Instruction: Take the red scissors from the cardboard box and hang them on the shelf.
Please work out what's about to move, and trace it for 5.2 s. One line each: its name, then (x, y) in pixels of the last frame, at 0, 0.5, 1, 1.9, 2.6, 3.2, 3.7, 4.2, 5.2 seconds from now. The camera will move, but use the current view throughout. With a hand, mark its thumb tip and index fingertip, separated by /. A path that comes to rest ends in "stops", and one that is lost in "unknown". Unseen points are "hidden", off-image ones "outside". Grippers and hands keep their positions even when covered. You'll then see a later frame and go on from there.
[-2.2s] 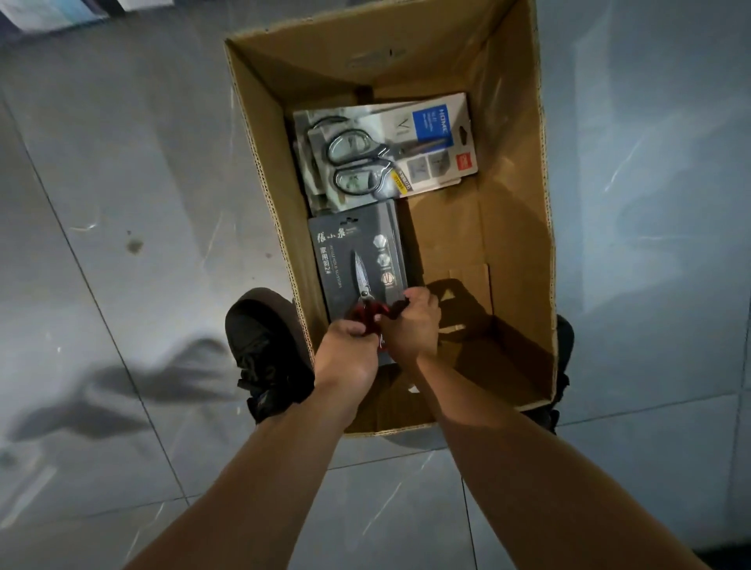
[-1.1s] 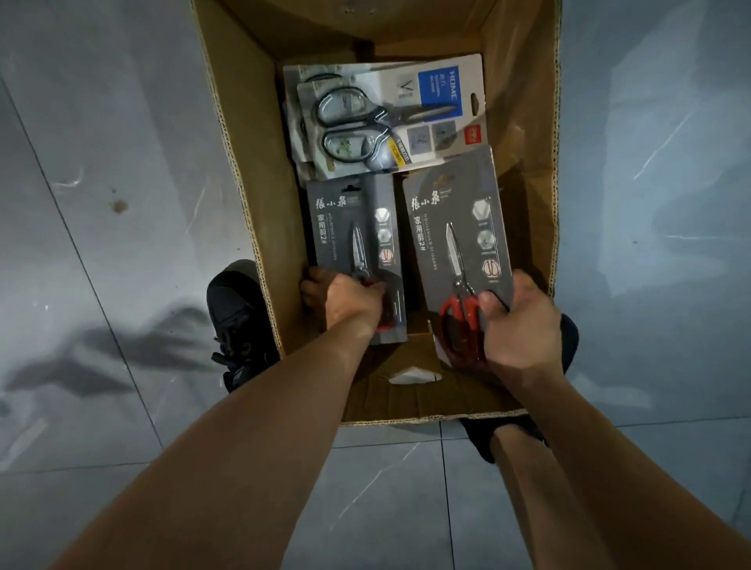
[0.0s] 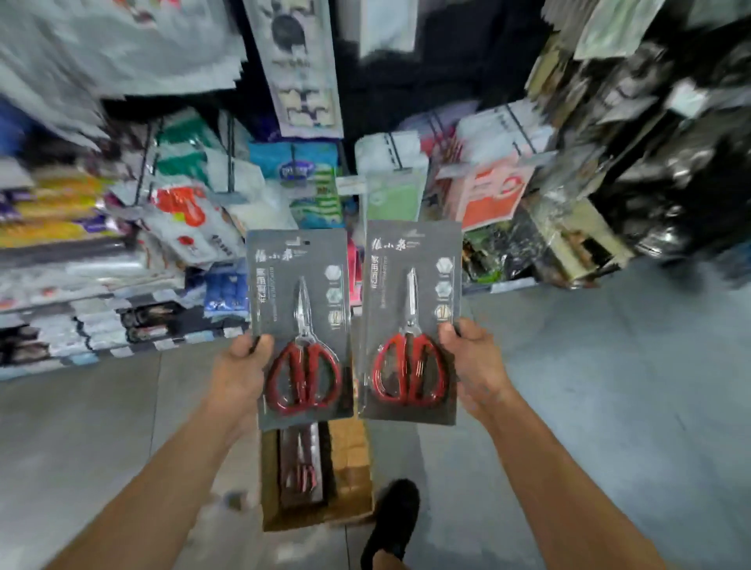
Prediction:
red scissors in gray pack: (410, 322) hidden hidden hidden outside outside outside outside outside
red scissors in gray pack: (302, 328) (294, 288) (515, 335) (666, 145) (606, 34) (544, 51) (528, 50) (536, 53) (567, 51)
left hand: (268, 335)/(276, 343) (213, 284)/(223, 254) (456, 288)/(500, 300) (668, 106)/(685, 90) (594, 6)/outside (522, 30)/(528, 20) (504, 24)/(506, 12) (511, 31)/(516, 18) (533, 46)/(549, 22)
right hand: (435, 327)/(436, 345) (621, 370)/(648, 392) outside outside outside outside outside outside outside

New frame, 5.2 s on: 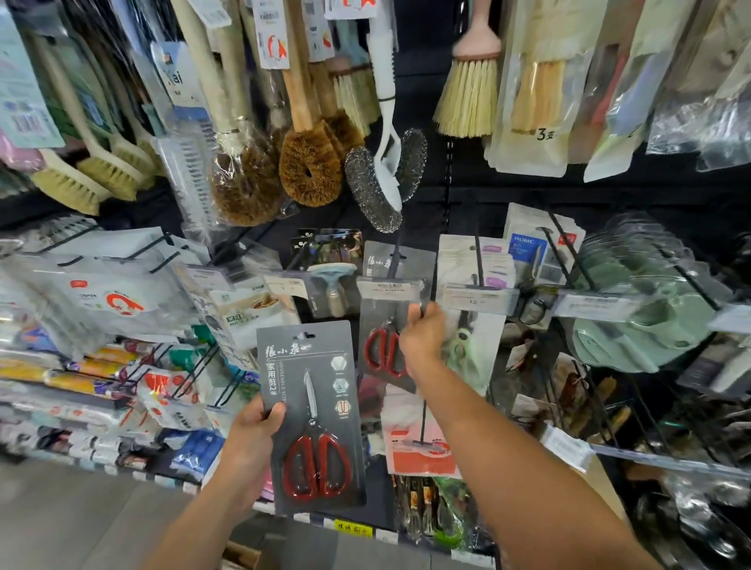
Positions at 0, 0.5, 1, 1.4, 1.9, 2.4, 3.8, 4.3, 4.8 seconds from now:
red scissors in gray pack: (394, 317) (388, 277) (352, 264) (352, 264) (352, 264) (352, 264) hidden hidden hidden
red scissors in gray pack: (312, 417) (346, 398) (355, 379) (388, 370) (391, 360) (401, 349) (401, 295) stops
left hand: (282, 409)/(294, 396) (321, 381)/(327, 383) (330, 365)/(341, 357) (361, 352)/(371, 344) (359, 349)/(369, 337) (367, 338)/(377, 336) (385, 360)/(382, 361) outside outside
right hand: (416, 306)/(411, 312) (407, 284)/(398, 295) (418, 386)/(421, 385) (438, 469)/(438, 472) (456, 483)/(459, 489) (465, 490)/(462, 488) (448, 502)/(447, 497) outside outside

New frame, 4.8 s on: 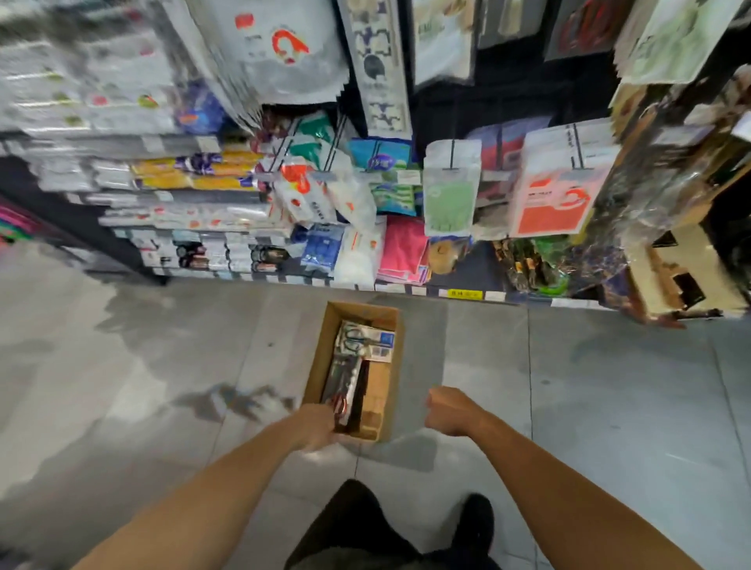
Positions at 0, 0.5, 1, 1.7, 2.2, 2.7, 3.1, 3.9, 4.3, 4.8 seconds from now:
red scissors in gray pack: (341, 387) (341, 387) (341, 387) (342, 387) (370, 391) (368, 390) (357, 374) (340, 293) (476, 390) (600, 316)
red scissors in gray pack: hidden hidden hidden (327, 374) (338, 381) (344, 385) (334, 372) (287, 269) (349, 320) (424, 256)
left hand: (334, 429)/(326, 430) (284, 402)/(282, 406) (324, 397)/(323, 400) (321, 397)/(323, 392) (341, 391)/(334, 387) (351, 394)/(340, 394) (332, 381)/(330, 378) (264, 264)/(273, 250) (325, 309)/(325, 300) (386, 233)/(398, 230)
right hand: (430, 415)/(433, 419) (331, 407)/(331, 407) (333, 397)/(344, 399) (338, 392)/(350, 387) (371, 402)/(374, 398) (367, 399)/(373, 395) (361, 386)/(364, 382) (370, 313)/(361, 297) (514, 396)/(501, 379) (647, 307)/(630, 304)

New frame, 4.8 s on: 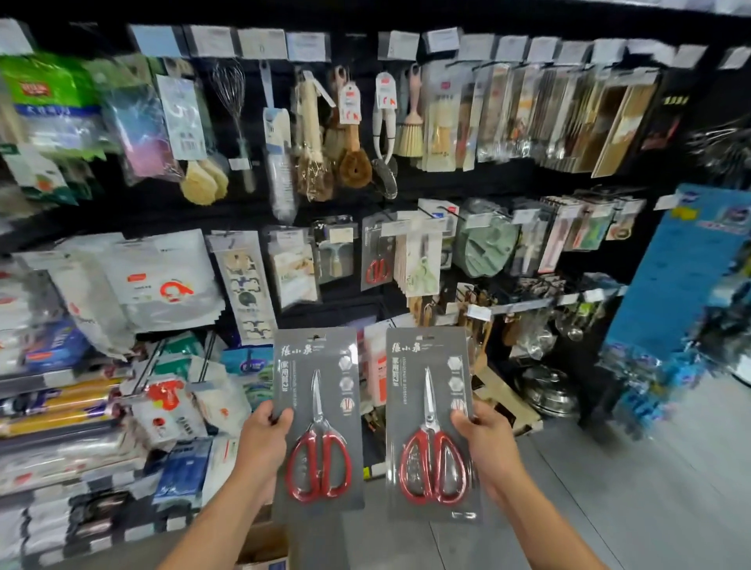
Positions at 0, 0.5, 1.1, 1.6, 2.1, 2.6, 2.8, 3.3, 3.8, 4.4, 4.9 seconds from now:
red scissors in gray pack: (431, 423) (402, 304) (409, 255) (417, 238) (415, 235) (410, 224) (406, 223) (403, 214) (409, 192) stops
red scissors in gray pack: (318, 423) (338, 348) (347, 313) (352, 317) (348, 322) (351, 319) (352, 316) (354, 321) (376, 306) (388, 284) (388, 277)
left hand: (288, 411)/(297, 407) (320, 339)/(320, 334) (333, 302)/(338, 299) (339, 306)/(344, 304) (334, 311)/(339, 308) (339, 307)/(344, 304) (341, 304)/(345, 302) (340, 306)/(344, 303) (366, 297)/(368, 290) (376, 275)/(382, 266) (375, 267)/(378, 262)
right hand: (451, 413)/(443, 414) (425, 321)/(421, 321) (414, 279)/(415, 286) (415, 270)/(413, 274) (410, 270)/(409, 275) (402, 259)/(402, 262) (402, 257)/(401, 264) (392, 266)/(395, 270) (423, 322)/(424, 320) (430, 330)/(432, 329) (434, 331)/(434, 331)

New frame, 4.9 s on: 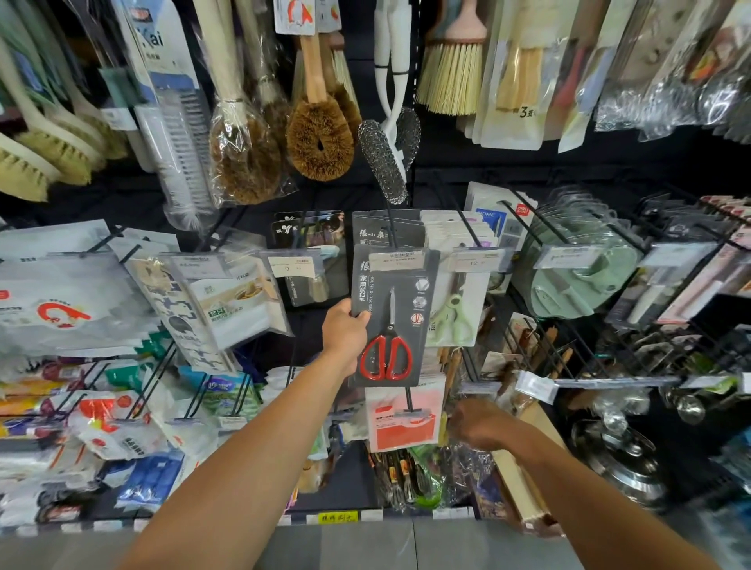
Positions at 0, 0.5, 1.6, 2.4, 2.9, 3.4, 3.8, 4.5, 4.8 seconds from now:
red scissors in gray pack: (393, 317) (398, 318) (394, 320) (389, 289) (389, 279) stops
left hand: (362, 313)/(370, 304) (369, 316)/(377, 308) (362, 315)/(370, 308) (365, 281)/(361, 279) (371, 413)/(367, 406) outside outside outside outside
right hand: (449, 431)/(451, 424) (452, 422)/(454, 418) (455, 437)/(455, 429) (462, 436)/(465, 429) (431, 463)/(436, 464) outside outside outside outside

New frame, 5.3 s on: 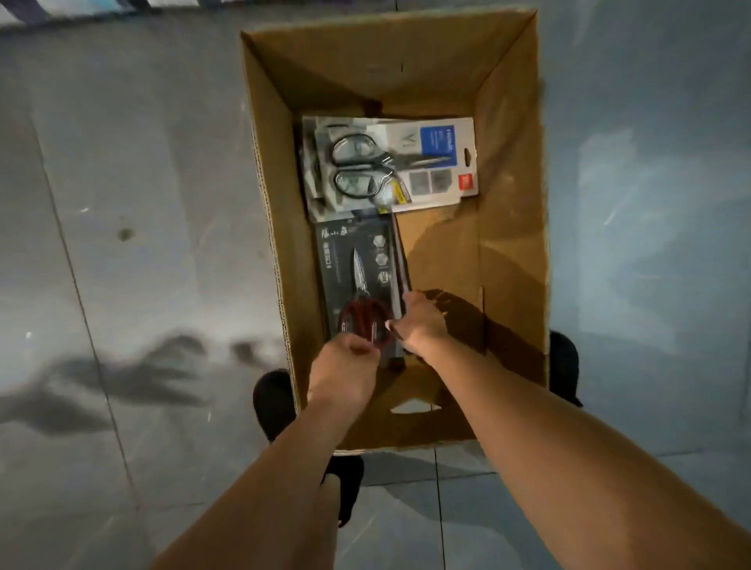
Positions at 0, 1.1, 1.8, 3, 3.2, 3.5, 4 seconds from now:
red scissors in gray pack: (358, 291) (452, 318) (460, 314) hidden hidden hidden hidden
red scissors in gray pack: hidden (365, 284) (367, 310) hidden hidden hidden hidden
left hand: (375, 345)/(380, 347) (369, 297)/(342, 295) (381, 308)/(346, 310) unknown
right hand: (389, 318)/(406, 293) (473, 316)/(472, 302) (484, 313)/(488, 302) unknown

